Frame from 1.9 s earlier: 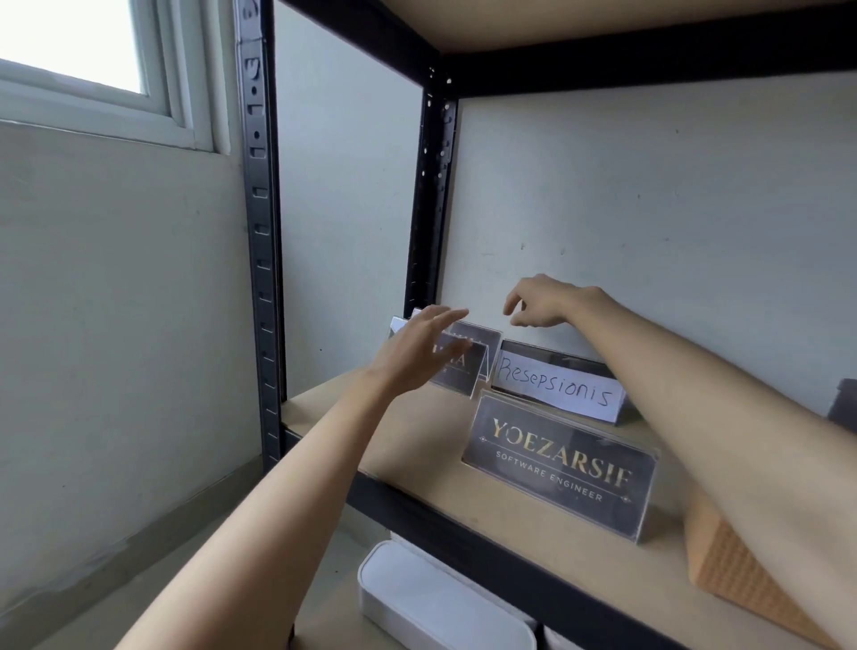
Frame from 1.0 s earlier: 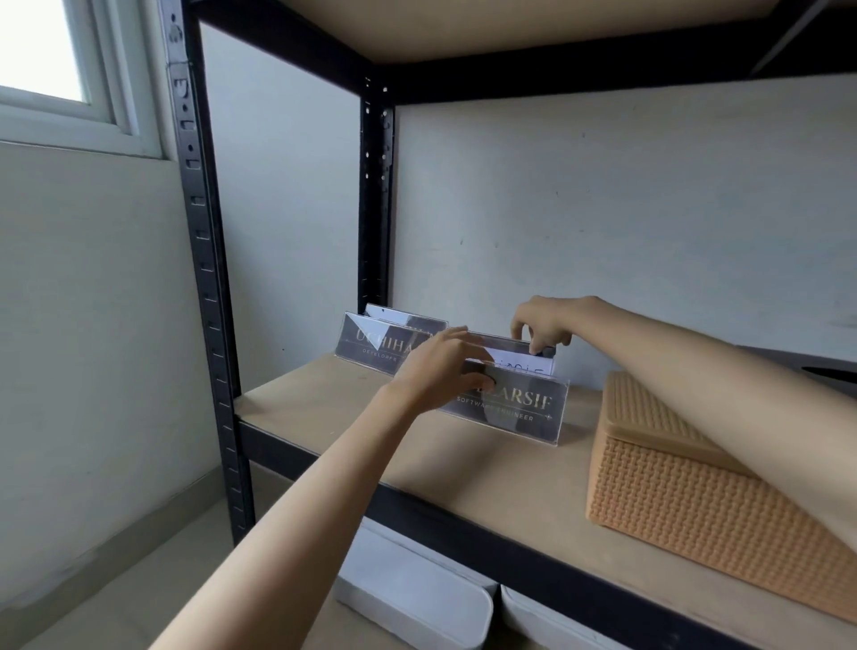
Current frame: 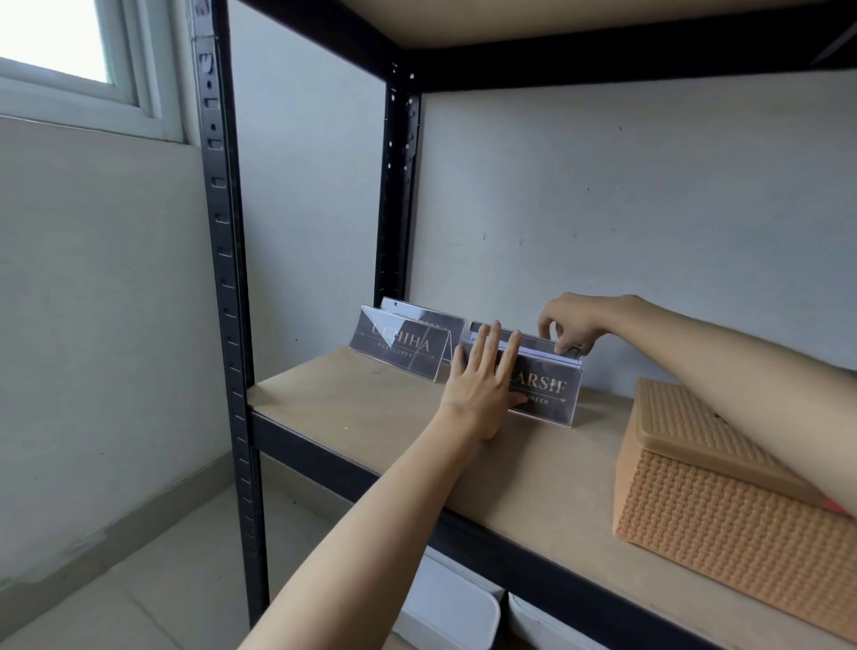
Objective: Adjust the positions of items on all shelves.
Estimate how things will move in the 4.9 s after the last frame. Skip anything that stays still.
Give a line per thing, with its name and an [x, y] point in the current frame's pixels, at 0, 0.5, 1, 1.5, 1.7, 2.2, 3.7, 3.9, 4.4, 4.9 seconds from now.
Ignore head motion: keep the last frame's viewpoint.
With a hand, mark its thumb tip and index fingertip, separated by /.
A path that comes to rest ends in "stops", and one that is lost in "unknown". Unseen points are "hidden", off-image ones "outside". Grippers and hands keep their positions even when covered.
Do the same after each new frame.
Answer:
Yoezarsif acrylic nameplate: [514, 383] [509, 381] [508, 378] [506, 378] [506, 378] [504, 376] [495, 368] stops
left hand: [524, 391]/[513, 330] [511, 388]/[506, 329] [521, 400]/[548, 345] [507, 401]/[546, 344] [516, 399]/[545, 345] [526, 400]/[549, 346] [546, 395]/[569, 338] [603, 365]/[613, 317] outside outside
right hand: [558, 351]/[547, 343] [550, 347]/[539, 341] [554, 346]/[542, 338] [554, 346]/[542, 339] [553, 346]/[542, 340] [551, 347]/[538, 340] [588, 322]/[571, 311] [712, 328]/[684, 318] outside outside

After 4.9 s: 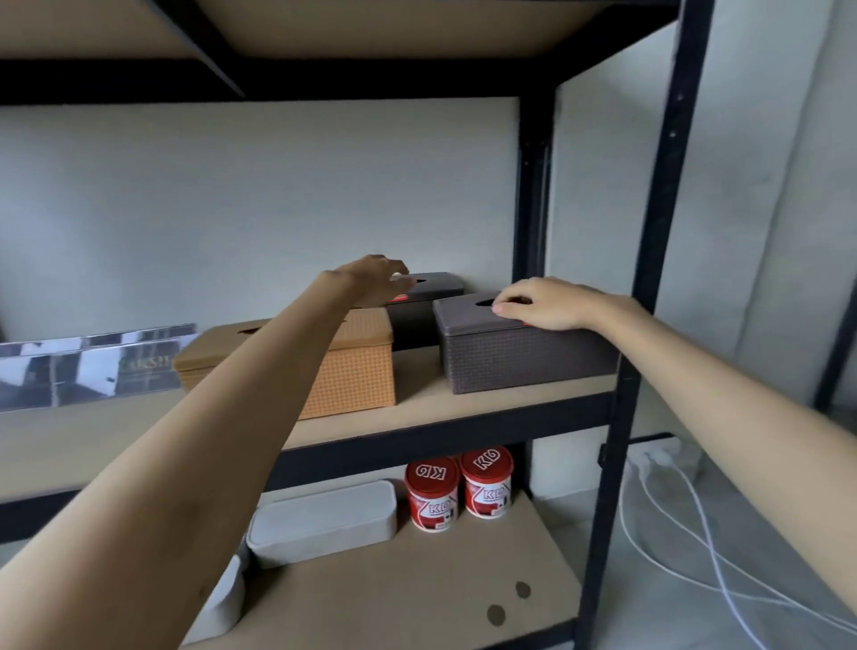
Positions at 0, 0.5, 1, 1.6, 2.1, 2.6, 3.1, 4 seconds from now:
dark brown woven tissue box: [525, 344] [527, 342] [523, 341] [495, 340] [490, 340] [484, 333] stops
dark brown woven tissue box: [408, 303] [396, 317] [421, 310] [451, 296] [449, 294] [456, 288] [457, 286] [463, 282]
left hand: [413, 278]/[406, 274] [403, 297]/[413, 287] [440, 293]/[450, 280] [467, 278]/[475, 273] [435, 284]/[438, 284] [442, 285]/[439, 289] stops
right hand: [492, 307]/[488, 313] [494, 331]/[491, 298] [490, 330]/[484, 297] [463, 331]/[462, 293] [472, 345]/[476, 295] [468, 339]/[471, 292] [469, 337]/[470, 291] [475, 337]/[476, 291]

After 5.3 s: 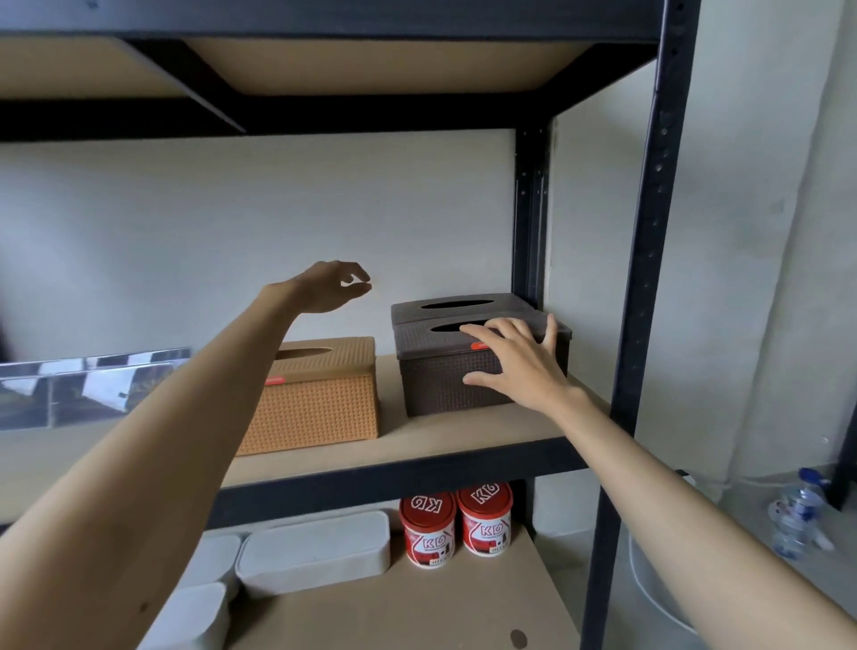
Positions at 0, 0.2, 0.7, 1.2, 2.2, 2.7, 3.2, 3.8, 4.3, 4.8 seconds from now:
tan woven tissue box: [295, 398] [295, 398] [281, 392] [306, 363] [315, 346] [313, 350] [321, 320] stops
left hand: [365, 286]/[364, 282] [329, 309]/[323, 298] [332, 378]/[326, 338] [346, 355]/[341, 322] [351, 343]/[349, 311] [342, 358]/[335, 314] [310, 379]/[298, 328] outside outside outside
right hand: [463, 371]/[465, 320] [444, 384]/[447, 327] [400, 437]/[401, 429] [403, 435]/[404, 430] [403, 428]/[405, 420] [403, 435]/[405, 420] [380, 406]/[397, 371] outside outside outside

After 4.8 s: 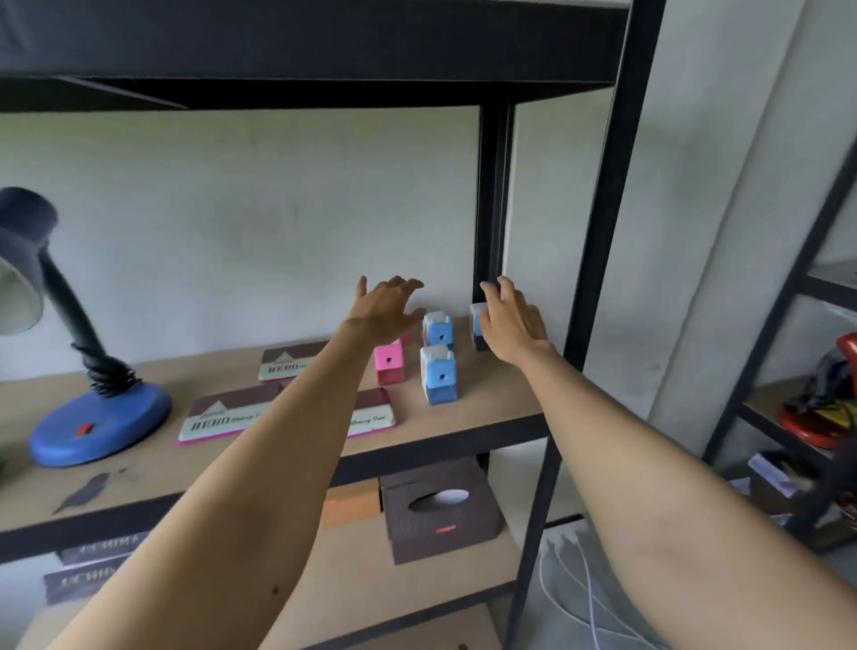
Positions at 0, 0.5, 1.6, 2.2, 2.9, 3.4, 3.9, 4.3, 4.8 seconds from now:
blue pencil sharpener: [479, 326] [484, 325] [471, 314] [481, 311] stops
blue pencil sharpener: [438, 331] [439, 329] [448, 314] [457, 312] stops
blue pencil sharpener: [439, 374] [439, 374] [439, 374] [439, 374] [439, 374] [439, 374] [439, 374] [440, 375] [445, 351]
left hand: [424, 309]/[421, 283] [448, 330]/[436, 308] [456, 311]/[448, 294] [465, 308]/[455, 293] [466, 308]/[458, 294] [464, 309]/[457, 286] [413, 296]/[408, 283] [391, 314]/[384, 300] [396, 312]/[391, 297]
right hand: [487, 312]/[485, 285] [493, 331]/[479, 305] [475, 320]/[464, 295] [484, 318]/[473, 294] [485, 315]/[475, 291] [483, 317]/[470, 285] [447, 301]/[437, 286] [441, 376]/[428, 352] [447, 354]/[440, 334]

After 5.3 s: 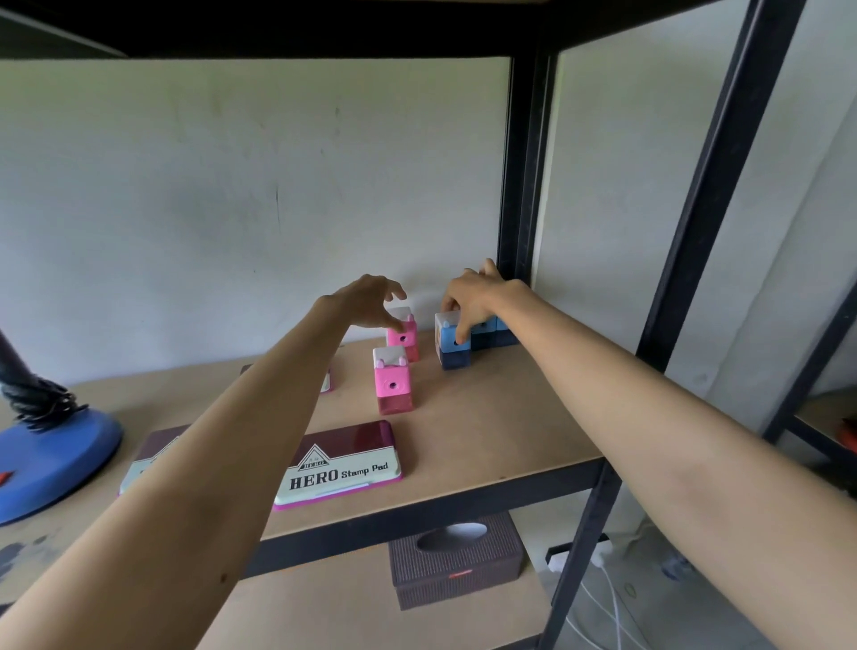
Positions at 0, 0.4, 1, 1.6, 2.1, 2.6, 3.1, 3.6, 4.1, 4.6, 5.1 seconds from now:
pink pencil sharpener: [402, 334] [406, 330] [419, 328] [425, 330] stops
pink pencil sharpener: [392, 379] [392, 379] [392, 379] [392, 379] [392, 379] [392, 379] [396, 378] [393, 340] [396, 337] stops
left hand: [407, 332]/[401, 299] [409, 333]/[405, 304] [422, 331]/[418, 302] [429, 331]/[424, 303] [430, 333]/[425, 305] [411, 310]/[400, 305] [394, 382]/[403, 343] [392, 345]/[397, 316] [395, 340]/[398, 311] [399, 342]/[401, 306] [398, 343]/[402, 302]
right hand: [454, 344]/[448, 313] [452, 330]/[444, 298] [456, 328]/[444, 295] [456, 328]/[443, 296] [454, 328]/[444, 295] [447, 336]/[443, 317] [446, 393]/[444, 385] stops

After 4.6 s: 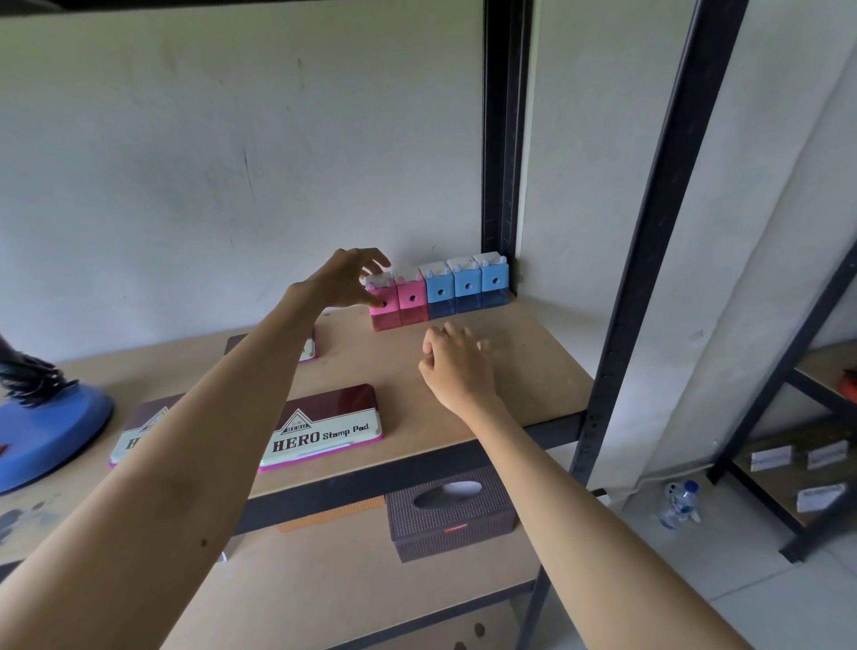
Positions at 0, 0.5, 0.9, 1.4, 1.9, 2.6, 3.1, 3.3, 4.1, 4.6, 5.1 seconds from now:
Hero stamp pad: [279, 347] [279, 347] [279, 347] [262, 350] [280, 341] [294, 337] stops
Hero stamp pad: [319, 426] [319, 426] [319, 426] [324, 403] [314, 376] [301, 376] [301, 376] [301, 376] [295, 379] [302, 381] [302, 381]
Hero stamp pad: [145, 429] [145, 429] [145, 429] [145, 429] [145, 429] [145, 429] [145, 429] [145, 429] [181, 424] [167, 476] [198, 498]
left hand: [383, 308]/[384, 271] [381, 308]/[385, 267] [316, 311]/[318, 288] [260, 344]/[288, 334] [255, 332]/[304, 329] [263, 330]/[313, 325] [262, 333]/[315, 328] [263, 334]/[315, 327] [218, 397]/[214, 389] [220, 434]/[218, 410] [253, 452]/[248, 416]
right hand: [427, 355]/[431, 346] [426, 354]/[430, 344] [376, 373]/[379, 365] [339, 426]/[339, 382] [327, 393]/[329, 358] [317, 394]/[315, 359] [319, 394]/[315, 360] [318, 394]/[316, 360] [317, 400]/[339, 342] [337, 411]/[389, 359] [345, 407]/[387, 361]

